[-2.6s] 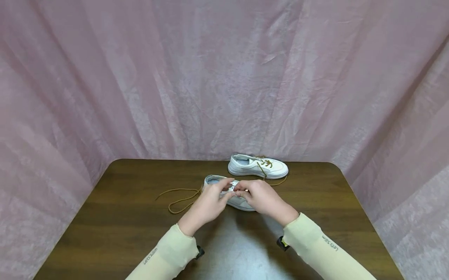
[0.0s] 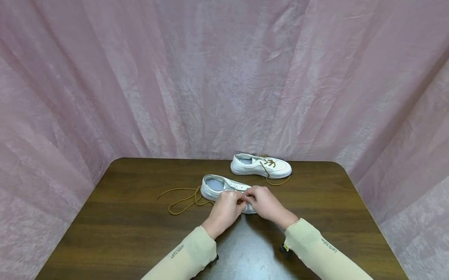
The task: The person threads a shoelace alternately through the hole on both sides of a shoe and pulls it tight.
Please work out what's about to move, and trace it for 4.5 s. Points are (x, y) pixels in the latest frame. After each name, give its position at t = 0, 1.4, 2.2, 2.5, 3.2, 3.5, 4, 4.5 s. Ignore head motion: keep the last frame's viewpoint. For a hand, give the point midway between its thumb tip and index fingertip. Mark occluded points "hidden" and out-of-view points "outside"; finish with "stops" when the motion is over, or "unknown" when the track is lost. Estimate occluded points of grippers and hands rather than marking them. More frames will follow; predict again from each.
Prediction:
left hand: (243, 201) (242, 199) (244, 183) (244, 178) (238, 176) (241, 193) stops
right hand: (241, 198) (244, 197) (249, 179) (247, 175) (245, 188) stops

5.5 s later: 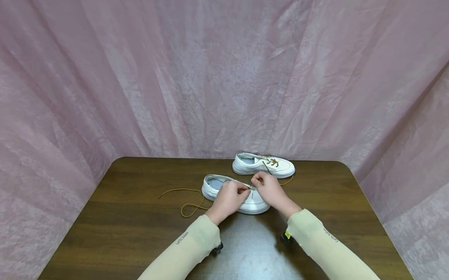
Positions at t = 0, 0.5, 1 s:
yellow-brown shoelace: (199, 207) (225, 202) (248, 192)
left hand: (246, 190) (224, 181) (224, 186)
right hand: (251, 179) (252, 173) (265, 160)

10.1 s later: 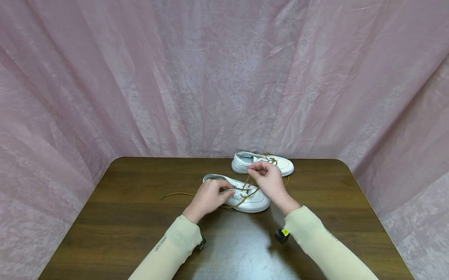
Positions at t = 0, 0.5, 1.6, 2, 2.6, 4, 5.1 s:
yellow-brown shoelace: (246, 195) (246, 197) (247, 195) (247, 195) (248, 192) (254, 175) (252, 177)
right hand: (246, 170) (246, 189) (255, 190) (260, 204) (261, 191) (277, 144) (270, 147)

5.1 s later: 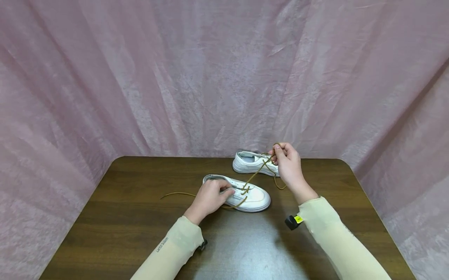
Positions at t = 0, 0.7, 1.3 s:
yellow-brown shoelace: (253, 177) (223, 206) (228, 203)
left hand: (232, 191) (192, 183) (197, 206)
right hand: (271, 147) (224, 191) (223, 189)

